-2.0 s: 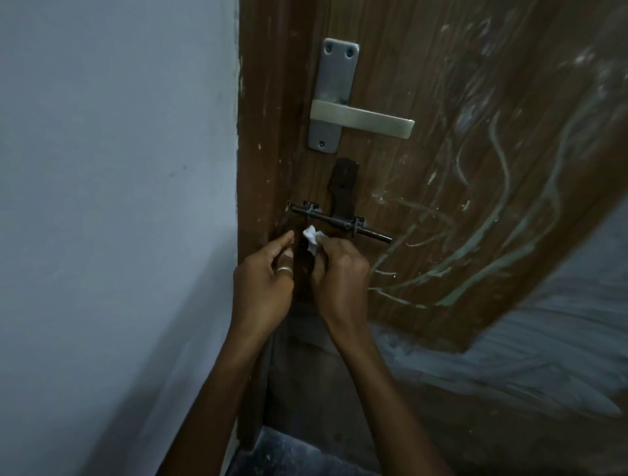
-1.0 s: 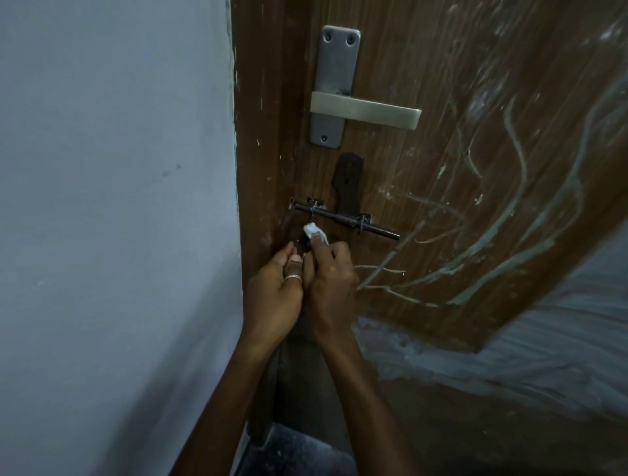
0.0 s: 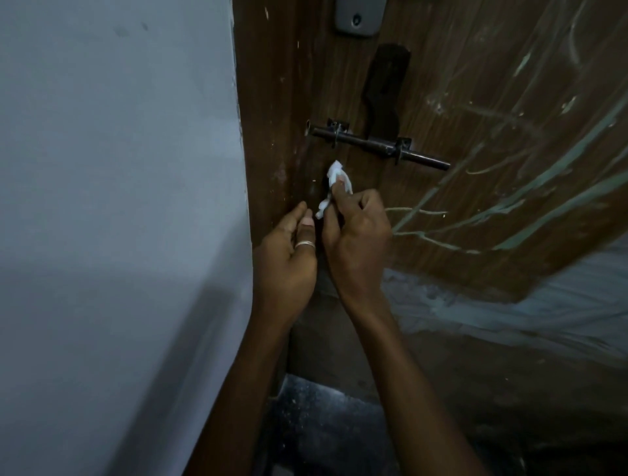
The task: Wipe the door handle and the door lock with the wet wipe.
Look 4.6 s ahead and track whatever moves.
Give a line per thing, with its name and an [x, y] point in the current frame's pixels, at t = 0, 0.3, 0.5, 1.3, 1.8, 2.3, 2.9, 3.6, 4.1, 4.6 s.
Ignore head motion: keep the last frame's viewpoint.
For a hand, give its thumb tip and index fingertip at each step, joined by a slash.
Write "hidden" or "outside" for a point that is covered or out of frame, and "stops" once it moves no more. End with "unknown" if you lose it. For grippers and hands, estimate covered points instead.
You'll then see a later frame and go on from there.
white wet wipe: [337, 180] [323, 204] [314, 191] [319, 195] [314, 180] [331, 166] [342, 217] [334, 184] [389, 68] [398, 70]
left hand: [307, 218]/[303, 198] [312, 234]/[311, 199] [310, 222]/[302, 193] [326, 216]/[322, 195] [314, 207]/[308, 190] [326, 191]/[322, 172] [334, 231]/[331, 220] [313, 237]/[300, 199] [321, 185]/[318, 152] [357, 85]/[361, 54]
right hand: [336, 202]/[343, 178] [331, 214]/[329, 202] [319, 210]/[310, 203] [367, 233]/[371, 216] [379, 242]/[383, 224] [379, 240]/[381, 223] [369, 232]/[365, 215] [344, 196]/[343, 191] [409, 90]/[413, 64] [399, 92]/[402, 61]

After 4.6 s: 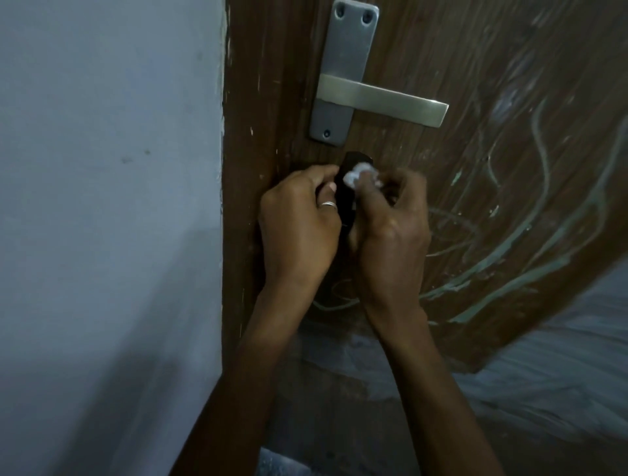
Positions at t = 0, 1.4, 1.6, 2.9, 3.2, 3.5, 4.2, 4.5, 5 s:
white wet wipe: [359, 175] [394, 239] [368, 227] [375, 263] [372, 224] [329, 220] [317, 217] [383, 207] [368, 222]
dark metal slide bolt with hasp: [346, 191] [355, 182] [349, 180] [342, 251] [331, 260] [320, 256] [310, 255] [324, 253] [324, 254]
left hand: [326, 181]/[331, 157] [367, 194]/[341, 166] [363, 187]/[335, 163] [349, 268]/[329, 235] [325, 291]/[314, 272] [323, 287]/[316, 269] [322, 290]/[314, 271] [322, 284]/[315, 274] [314, 289]/[306, 275]
right hand: [360, 191]/[362, 168] [410, 263]/[407, 238] [374, 249]/[377, 219] [388, 283]/[391, 264] [385, 234]/[378, 219] [341, 240]/[338, 232] [332, 218]/[324, 212] [407, 207]/[392, 194] [395, 240]/[372, 217]

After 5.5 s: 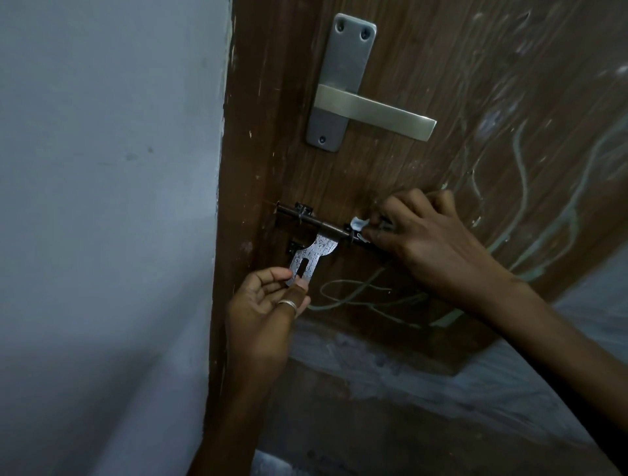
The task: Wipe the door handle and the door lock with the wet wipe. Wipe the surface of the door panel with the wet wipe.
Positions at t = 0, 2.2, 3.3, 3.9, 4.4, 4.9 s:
white wet wipe: [359, 227] outside outside outside outside [457, 68]
left hand: [301, 284]/[293, 272] [360, 274]/[334, 254] [342, 119]/[342, 94] [353, 127]/[348, 93] [343, 139]/[346, 97] [344, 138]/[343, 101]
right hand: [388, 240]/[371, 227] outside outside [460, 29]/[462, 0] outside [472, 98]/[462, 81]

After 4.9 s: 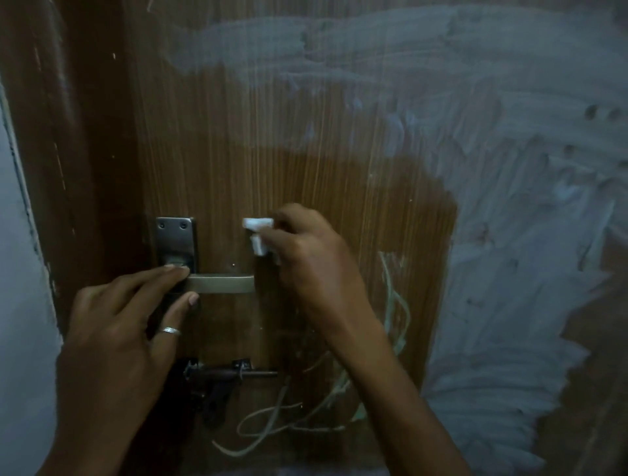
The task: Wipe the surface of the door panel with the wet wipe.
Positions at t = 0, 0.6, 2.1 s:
white wet wipe: [258, 232] [258, 302] [251, 311]
right hand: [276, 249]/[267, 236] [272, 328]/[263, 294] [257, 356]/[244, 312]

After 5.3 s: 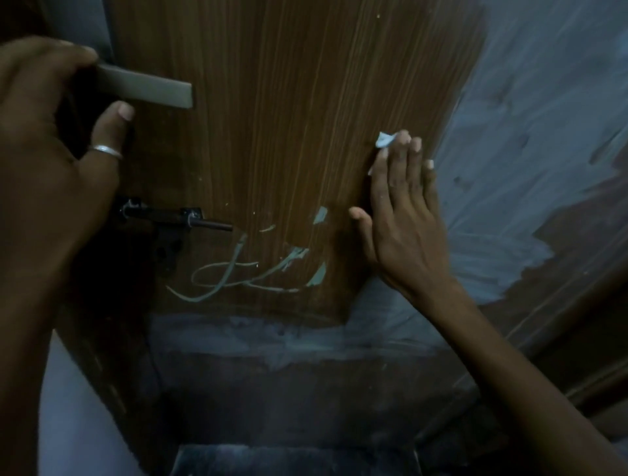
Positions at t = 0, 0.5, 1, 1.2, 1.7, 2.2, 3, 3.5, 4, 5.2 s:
white wet wipe: hidden hidden hidden [335, 132] [275, 222] [296, 295] [330, 108] [229, 286] [164, 281] [288, 285]

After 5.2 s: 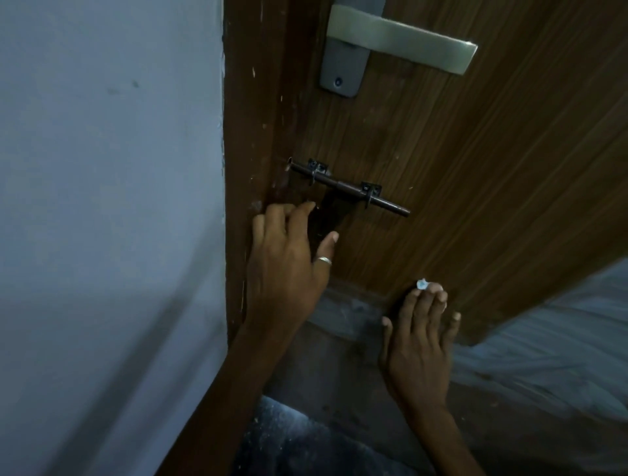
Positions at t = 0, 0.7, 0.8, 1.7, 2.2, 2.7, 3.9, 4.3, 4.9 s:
white wet wipe: [423, 285] [323, 274] [357, 283] [374, 218] [364, 124] [484, 59] [407, 162] [425, 161] [435, 177]
left hand: [328, 235]/[308, 208] [282, 244]/[283, 226] [293, 250]/[294, 232] [283, 280]/[285, 263] [294, 279]/[297, 260] [295, 274]/[294, 252] [318, 262]/[316, 228] [332, 246]/[327, 213] [338, 239]/[316, 205]
right hand: [393, 318]/[423, 291] [345, 309]/[334, 276] [384, 318]/[368, 284] [398, 249]/[381, 228] [364, 166]/[365, 134] [473, 92]/[518, 37] [417, 190]/[416, 159] [433, 186]/[431, 158] [450, 186]/[448, 170]

